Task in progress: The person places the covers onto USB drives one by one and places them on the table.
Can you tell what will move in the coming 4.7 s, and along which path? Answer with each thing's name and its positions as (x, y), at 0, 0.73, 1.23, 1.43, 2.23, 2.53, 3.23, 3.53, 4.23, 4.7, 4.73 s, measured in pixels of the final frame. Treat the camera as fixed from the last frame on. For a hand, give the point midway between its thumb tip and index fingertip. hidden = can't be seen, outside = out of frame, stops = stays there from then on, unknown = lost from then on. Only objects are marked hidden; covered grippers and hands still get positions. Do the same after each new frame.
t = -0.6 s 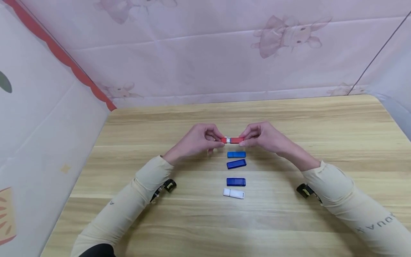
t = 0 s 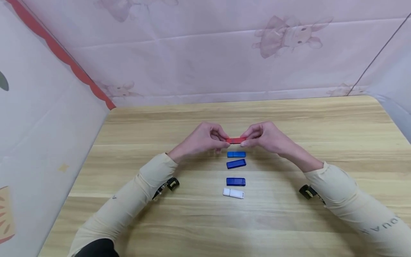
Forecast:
left hand: (226, 144) (227, 146) (227, 147) (225, 145) (214, 144) stops
right hand: (238, 142) (240, 145) (239, 148) (240, 146) (262, 136) (262, 139) (262, 138) (262, 137) (259, 134) stops

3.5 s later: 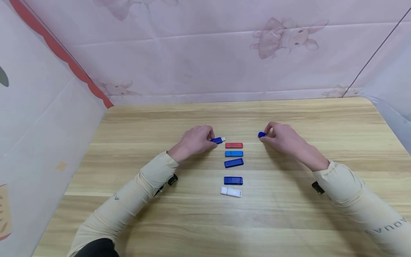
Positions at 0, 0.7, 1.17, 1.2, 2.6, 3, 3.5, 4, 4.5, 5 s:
dark blue USB drive: (218, 140) (218, 139) (219, 139) (219, 139) (224, 135) (226, 135) (230, 135) (233, 136) (236, 137) (237, 137)
dark blue USB cap: (261, 134) (259, 132) (260, 131) (260, 131) (253, 131) (250, 134) (249, 134) (249, 135) (247, 137) (246, 137)
left hand: (212, 143) (213, 142) (214, 141) (214, 142) (220, 137) (221, 137) (225, 137) (228, 137) (231, 139) (232, 139)
right hand: (259, 137) (257, 134) (258, 132) (258, 132) (251, 132) (249, 135) (248, 135) (248, 136) (246, 137) (244, 139)

